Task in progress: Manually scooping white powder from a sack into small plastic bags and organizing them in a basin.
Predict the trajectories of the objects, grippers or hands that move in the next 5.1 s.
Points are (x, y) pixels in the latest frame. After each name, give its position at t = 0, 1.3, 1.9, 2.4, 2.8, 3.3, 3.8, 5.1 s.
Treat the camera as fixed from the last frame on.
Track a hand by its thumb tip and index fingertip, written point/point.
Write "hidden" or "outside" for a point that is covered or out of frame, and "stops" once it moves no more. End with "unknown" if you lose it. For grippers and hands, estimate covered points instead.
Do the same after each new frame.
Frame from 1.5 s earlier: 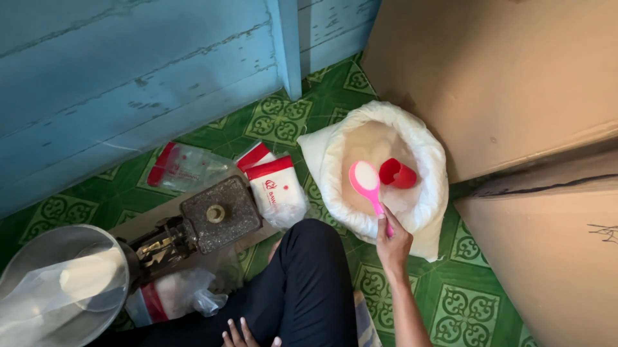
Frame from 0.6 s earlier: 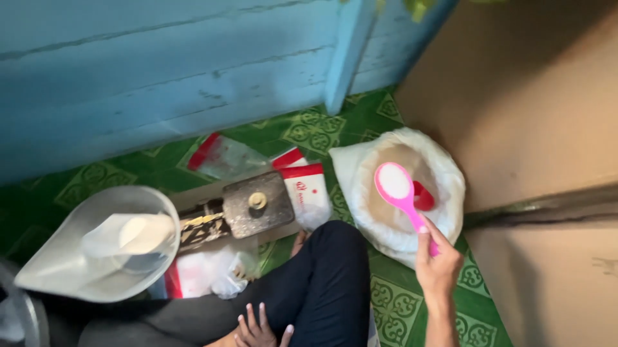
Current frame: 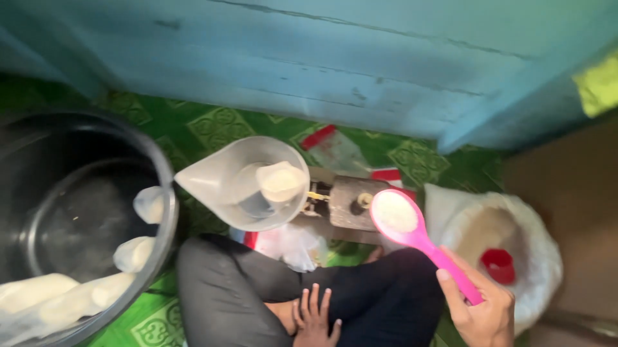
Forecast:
pink plastic spoon: (419, 239) (304, 208) (307, 206) (308, 206) (307, 204) (303, 199) (291, 196) (369, 219)
left hand: (340, 322)/(327, 291) (332, 306)/(333, 299) (333, 309)/(333, 300) (331, 308)/(331, 302) (331, 310)/(331, 302) (330, 310)/(331, 302) (330, 307)/(330, 298) (339, 314)/(327, 289)
right hand: (444, 277)/(449, 258) (329, 224)/(325, 205) (334, 216)/(332, 206) (335, 215)/(331, 206) (335, 211)/(335, 204) (330, 204)/(333, 199) (310, 193)/(322, 192) (399, 248)/(397, 229)

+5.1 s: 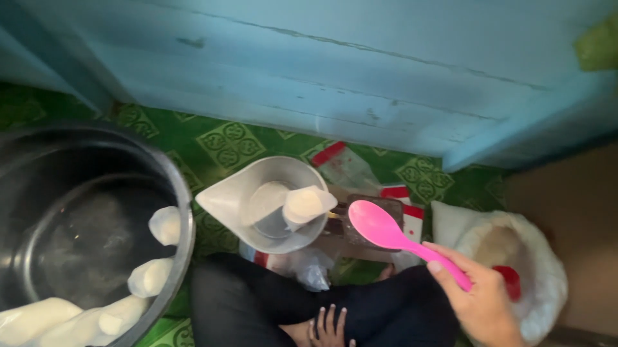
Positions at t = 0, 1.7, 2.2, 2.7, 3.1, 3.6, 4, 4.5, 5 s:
pink plastic spoon: (400, 240) (528, 265) (526, 254) (546, 277) (531, 279) (533, 280) (535, 283) (539, 286) (568, 291)
right hand: (434, 270)/(429, 250) (524, 281)/(525, 274) (529, 271)/(524, 264) (544, 297)/(541, 291) (546, 302)/(535, 296) (538, 304)/(524, 297) (541, 309)/(538, 302) (545, 314)/(542, 307) (588, 327)/(586, 315)

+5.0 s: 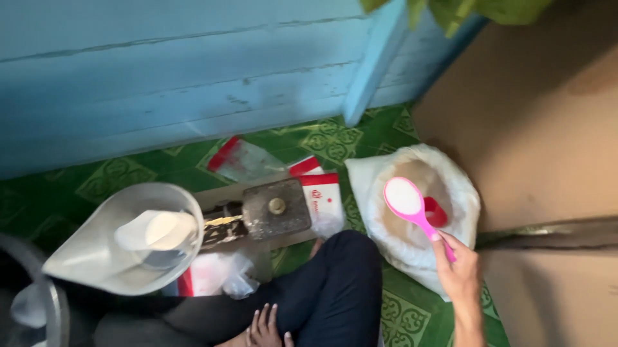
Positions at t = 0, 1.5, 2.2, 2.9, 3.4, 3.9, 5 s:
pink plastic spoon: (417, 215) (195, 249) (189, 254) (189, 252) (182, 254) (172, 255) (144, 259)
left hand: (290, 329)/(273, 306) (297, 318)/(295, 310) (300, 322)/(297, 314) (297, 323)/(293, 314) (295, 323)/(292, 316) (296, 323)/(293, 316) (285, 323)/(282, 317)
right hand: (435, 242)/(436, 230) (218, 257)/(213, 237) (208, 259)/(209, 243) (206, 257)/(209, 243) (197, 258)/(202, 245) (183, 259)/(198, 246) (144, 260)/(175, 248)

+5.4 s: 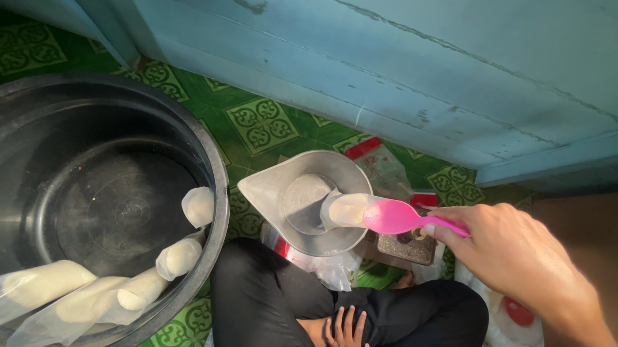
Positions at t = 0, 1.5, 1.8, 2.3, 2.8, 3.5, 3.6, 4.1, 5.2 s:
pink plastic spoon: (410, 220) (388, 204) (384, 201) (383, 203) (390, 200) (492, 225) (503, 233) (549, 287) (559, 286)
left hand: (371, 335)/(364, 310) (370, 336)/(363, 308) (370, 335)/(363, 308) (369, 334)/(362, 307) (368, 338)/(362, 307) (374, 331)/(369, 295) (375, 329)/(368, 295) (370, 325)/(358, 296) (349, 329)/(340, 297)
right hand: (437, 227)/(444, 222) (430, 242)/(406, 207) (417, 239)/(401, 209) (416, 245)/(400, 212) (428, 241)/(411, 212) (511, 265)/(515, 236) (519, 273)/(517, 254) (545, 316)/(545, 300) (555, 306)/(554, 299)

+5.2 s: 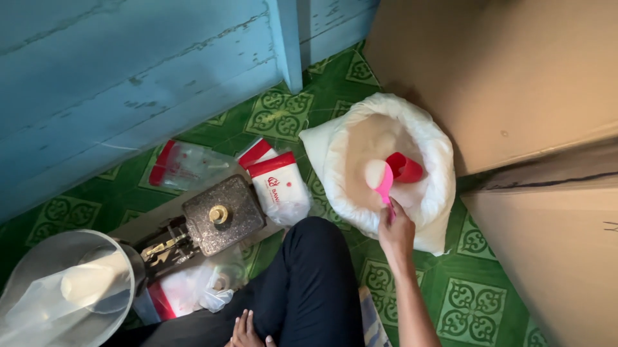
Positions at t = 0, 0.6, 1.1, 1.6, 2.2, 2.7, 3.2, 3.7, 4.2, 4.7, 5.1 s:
pink plastic spoon: (383, 187) (384, 188) (377, 191) (380, 192) (389, 191) (364, 208) (227, 270) (126, 322) (88, 334) (71, 338) (61, 342)
left hand: (272, 333)/(249, 312) (275, 334)/(254, 314) (274, 333)/(255, 315) (274, 334)/(254, 315) (277, 334)/(256, 315) (278, 337)/(254, 316) (276, 341)/(253, 320) (270, 338)/(257, 319) (267, 323)/(264, 318) (271, 323)/(265, 319) (276, 321)/(272, 316)
right hand: (385, 211)/(388, 200) (395, 214)/(389, 208) (393, 213)/(382, 212) (390, 216)/(390, 207) (402, 218)/(403, 209) (394, 233)/(396, 221) (262, 285)/(260, 270) (155, 335)/(148, 308) (105, 342)/(109, 317) (82, 346)/(96, 320) outside/(89, 319)

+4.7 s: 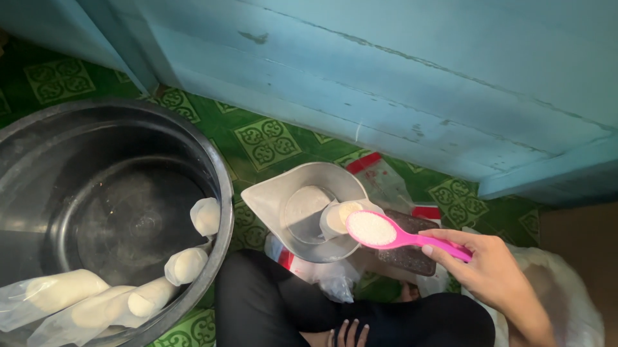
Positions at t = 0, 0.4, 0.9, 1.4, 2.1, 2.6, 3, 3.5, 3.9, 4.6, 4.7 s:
pink plastic spoon: (401, 237) (399, 235) (396, 234) (395, 235) (395, 230) (403, 229) (407, 238) (421, 240) (462, 247) (598, 314) (587, 310)
left hand: (365, 329)/(366, 322) (367, 332)/(368, 324) (367, 332)/(368, 325) (364, 331)/(366, 324) (373, 343)/(368, 320) (373, 343)/(369, 320) (373, 343)/(369, 319) (374, 342)/(368, 316) (373, 343)/(367, 311) (371, 338)/(359, 307) (370, 337)/(358, 306)
right hand: (429, 251)/(426, 239) (426, 246)/(427, 236) (423, 243)/(426, 238) (421, 242)/(426, 238) (421, 237)/(423, 233) (433, 239)/(431, 233) (436, 255)/(436, 241) (445, 270)/(448, 248) (483, 279)/(487, 262) (581, 346)/(594, 332) (569, 345)/(584, 329)

